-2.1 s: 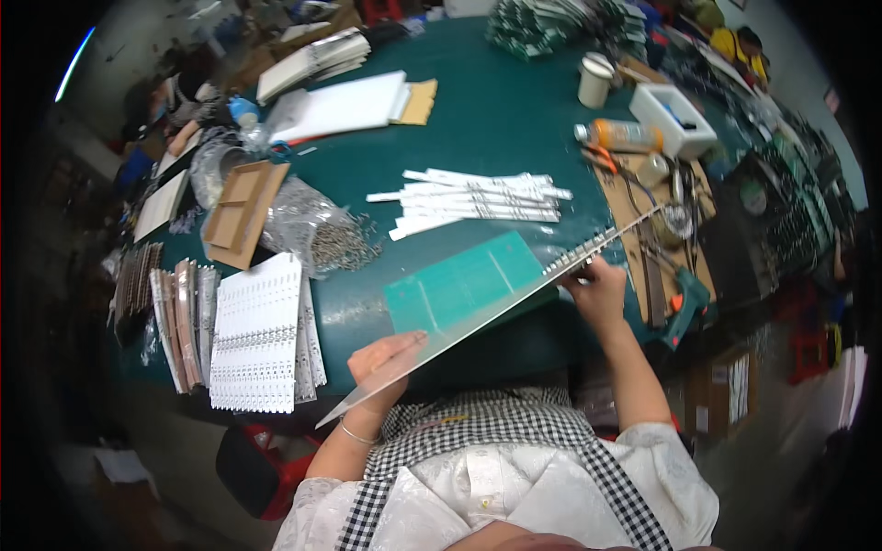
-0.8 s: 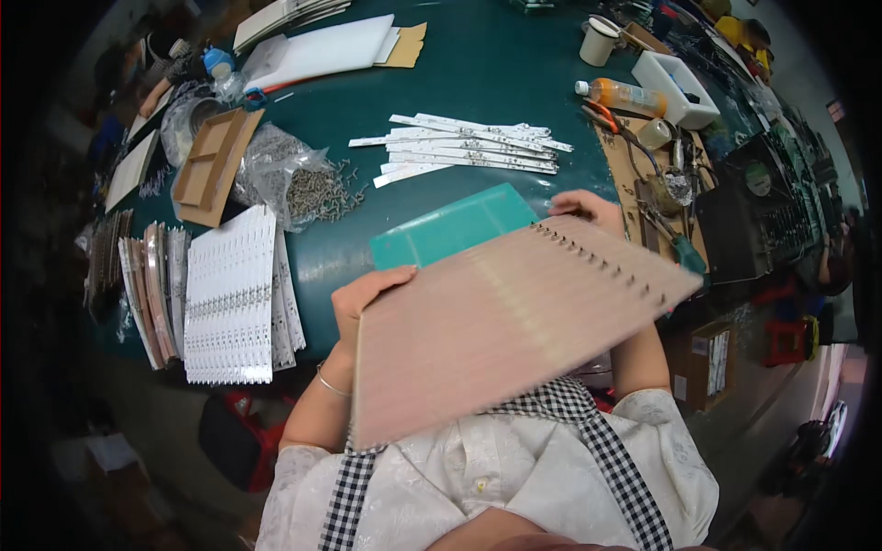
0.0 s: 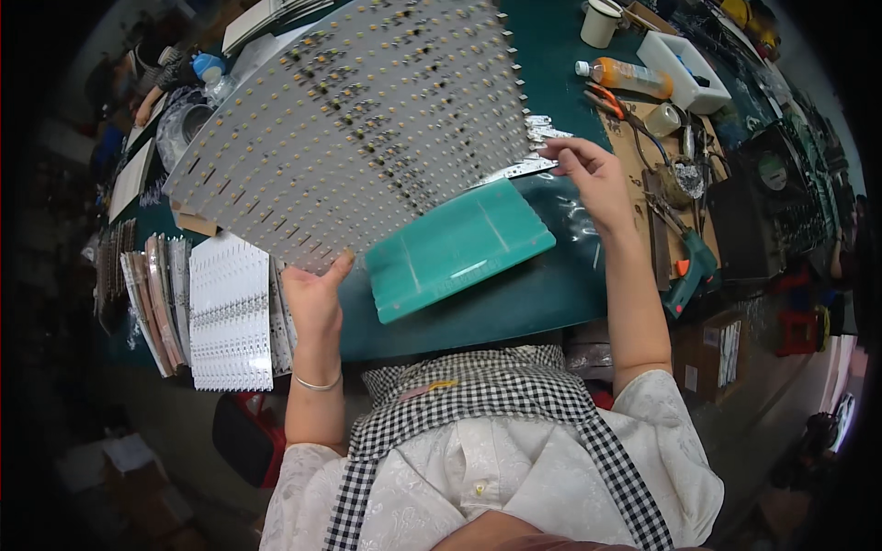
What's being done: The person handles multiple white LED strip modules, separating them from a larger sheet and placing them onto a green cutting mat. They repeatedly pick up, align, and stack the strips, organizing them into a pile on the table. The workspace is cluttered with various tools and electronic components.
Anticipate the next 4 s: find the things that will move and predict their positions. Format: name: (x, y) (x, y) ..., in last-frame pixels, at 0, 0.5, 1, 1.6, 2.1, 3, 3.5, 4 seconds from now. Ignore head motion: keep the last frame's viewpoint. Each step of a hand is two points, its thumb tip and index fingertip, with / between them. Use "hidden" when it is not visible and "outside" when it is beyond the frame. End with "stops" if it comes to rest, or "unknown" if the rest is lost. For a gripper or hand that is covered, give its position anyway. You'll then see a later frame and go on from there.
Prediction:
white LED strip panel: (365, 131) (425, 177) (429, 188) (427, 195) (432, 199) (352, 126) (423, 188) (422, 193)
single white LED strip: hidden hidden hidden hidden (460, 264) (484, 172) hidden hidden
left hand: (351, 257)/(333, 236) (378, 278)/(363, 253) (384, 287)/(377, 270) (389, 270)/(359, 227) (387, 265)/(363, 226) (320, 253)/(274, 211) (378, 286)/(349, 245) (365, 254)/(355, 230)
right hand: (554, 161)/(550, 144) (540, 220)/(535, 193) (550, 223)/(547, 200) (532, 216)/(518, 185) (529, 213)/(520, 184) (555, 134)/(562, 122) (537, 203)/(528, 164) (541, 206)/(530, 179)

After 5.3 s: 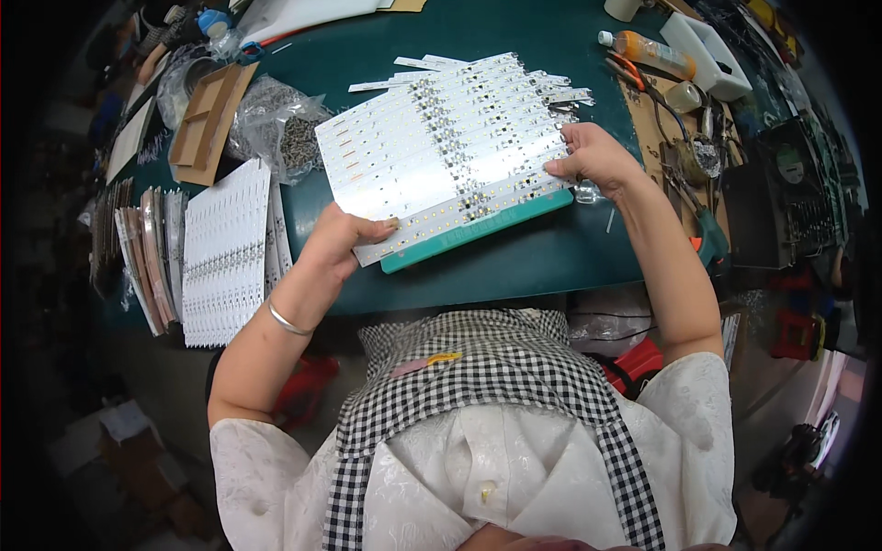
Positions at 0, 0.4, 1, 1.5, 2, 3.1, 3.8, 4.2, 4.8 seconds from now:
white LED strip panel: (444, 154) (446, 158) (445, 162) (407, 117) (349, 79) (448, 149) (448, 155) (473, 164) (427, 146)
single white LED strip: (466, 215) (470, 211) (468, 215) (466, 216) (519, 114) hidden hidden hidden hidden
single white LED strip: hidden hidden hidden hidden hidden hidden (465, 224) (459, 195) hidden
left hand: (393, 227)/(394, 187) (393, 223)/(395, 189) (396, 224)/(394, 189) (370, 208)/(360, 168) (324, 216)/(295, 178) (383, 224)/(369, 193) (383, 209)/(380, 178) (354, 212)/(337, 183) (354, 225)/(331, 190)
right hand: (548, 171)/(537, 148) (549, 163)/(540, 147) (545, 166)/(546, 158) (565, 183)/(562, 160) (564, 88)/(571, 72) (567, 179)/(564, 151) (563, 184)/(554, 143) (560, 177)/(562, 155) (581, 139)/(570, 119)

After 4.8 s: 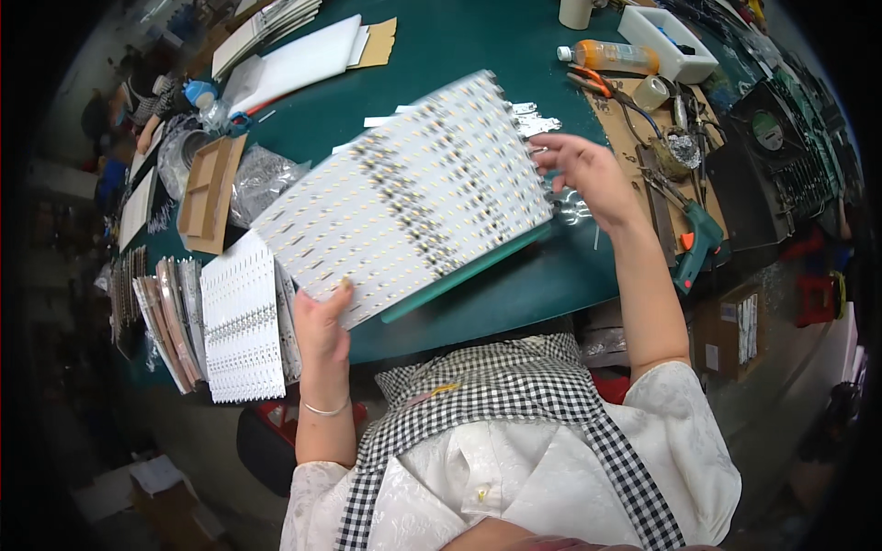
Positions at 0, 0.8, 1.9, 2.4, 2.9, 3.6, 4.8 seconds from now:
white LED strip panel: (407, 200) (423, 201) (436, 220) (423, 194) (328, 161) (431, 207) (440, 225)
single white LED strip: hidden hidden (462, 265) (455, 249) (472, 151) hidden hidden
left hand: (350, 282)/(327, 252) (371, 272)/(350, 243) (379, 260)/(375, 234) (347, 262)/(307, 229) (283, 267)/(247, 245) (363, 263)/(342, 233) (379, 246)/(378, 227)
right hand: (547, 165)/(536, 146) (539, 190)/(526, 160) (536, 200)/(525, 182) (537, 213)/(530, 176) (532, 126)/(534, 116) (541, 199)/(530, 165) (536, 202)/(519, 176)

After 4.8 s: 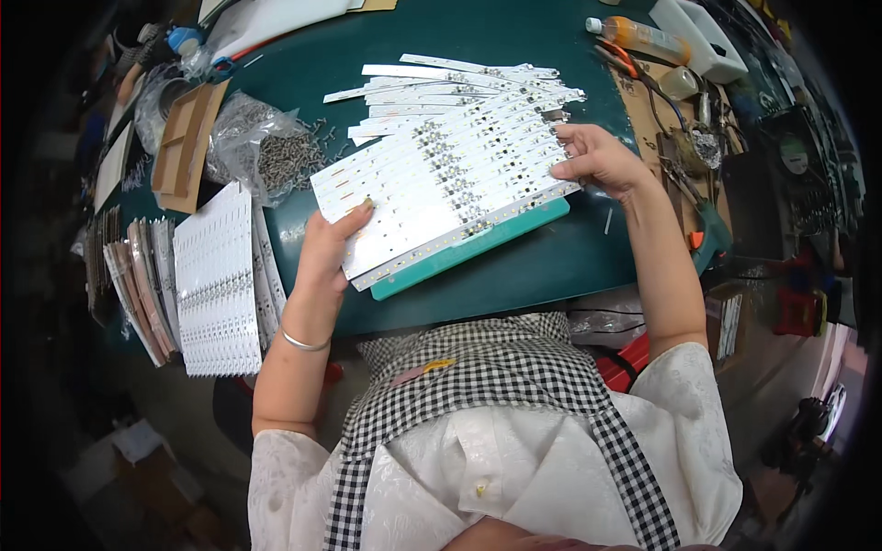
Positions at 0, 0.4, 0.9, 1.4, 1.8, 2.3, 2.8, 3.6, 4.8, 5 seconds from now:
white LED strip panel: (444, 190) (320, 105) (388, 151) (443, 172) (448, 180) (450, 187) (396, 148) (444, 185) (321, 104) (329, 99)
single white LED strip: (464, 234) (459, 233) (549, 101) hidden hidden hidden hidden hidden hidden hidden
single white LED strip: hidden hidden hidden hidden hidden (468, 228) (467, 202) hidden hidden hidden
single white LED strip: hidden hidden hidden hidden hidden hidden hidden hidden (451, 214) (445, 120)
left hand: (373, 208)/(372, 186) (268, 193)/(245, 167) (305, 231)/(283, 198) (373, 230)/(349, 194) (382, 224)/(370, 193) (386, 213)/(384, 190) (328, 205)/(322, 180) (374, 238)/(349, 196) (286, 206)/(267, 180) (276, 214)/(252, 184)
right hand: (555, 177)/(537, 146) (563, 191)/(555, 159) (559, 97)/(560, 87) (554, 175)/(549, 140) (556, 177)/(546, 147) (547, 170)/(536, 150) (568, 173)/(568, 147) (559, 174)/(552, 141) (567, 159)/(568, 141) (548, 101)/(550, 88)

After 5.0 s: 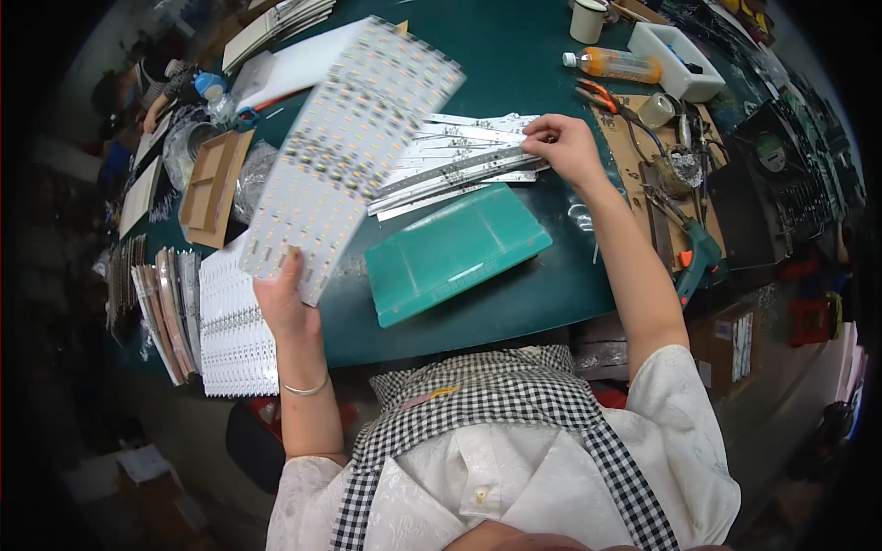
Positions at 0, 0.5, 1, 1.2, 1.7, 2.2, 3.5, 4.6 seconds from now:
white LED strip panel: (342, 154) (447, 234) (447, 239) (450, 238) (451, 239) (452, 234) (341, 232) (341, 232)
left hand: (298, 251)/(277, 225) (382, 277)/(363, 244) (389, 272)/(379, 249) (392, 262)/(360, 232) (384, 275)/(352, 253) (388, 265)/(365, 243) (328, 293)/(289, 280) (419, 268)/(408, 276)
right hand: (533, 146)/(534, 134) (537, 206)/(530, 175) (546, 212)/(538, 186) (536, 207)/(529, 185) (549, 206)/(542, 185) (541, 201)/(534, 191) (485, 240)/(489, 234) (485, 234)/(497, 233)

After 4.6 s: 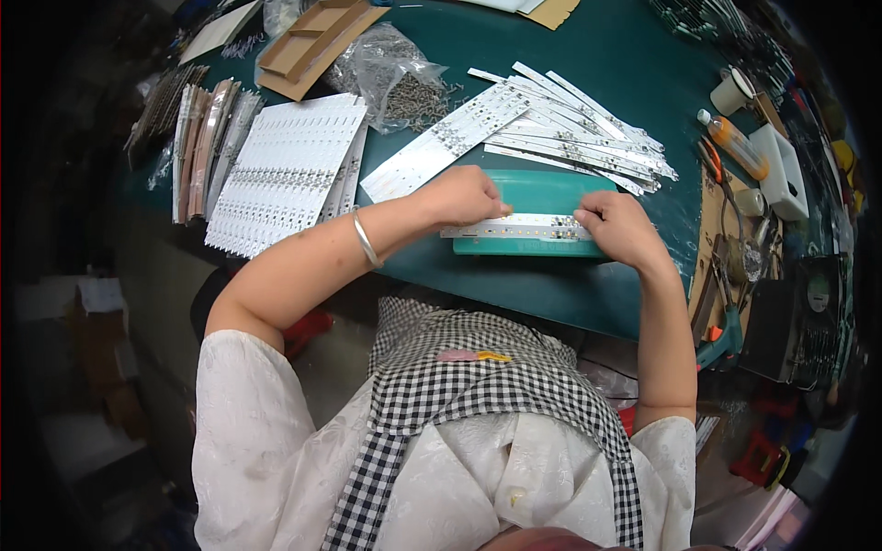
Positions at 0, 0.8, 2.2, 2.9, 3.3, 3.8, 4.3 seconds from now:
white LED strip panel: (448, 139) (448, 140) (564, 190) (556, 221) (552, 224) (554, 221) (548, 218)
single white LED strip: (517, 220) (572, 96) (579, 126) stops
left hand: (506, 212)/(487, 215) (398, 193)/(384, 159) (483, 176)/(508, 154) (468, 225)/(463, 216) (463, 227)/(458, 219) (470, 227)/(459, 224) (471, 218)/(470, 205)
right hand: (582, 215)/(590, 220) (626, 148)/(622, 121) (651, 210)/(647, 171) (639, 242)/(642, 217) (638, 247)/(642, 234) (645, 237)/(647, 226) (636, 220)/(631, 203)

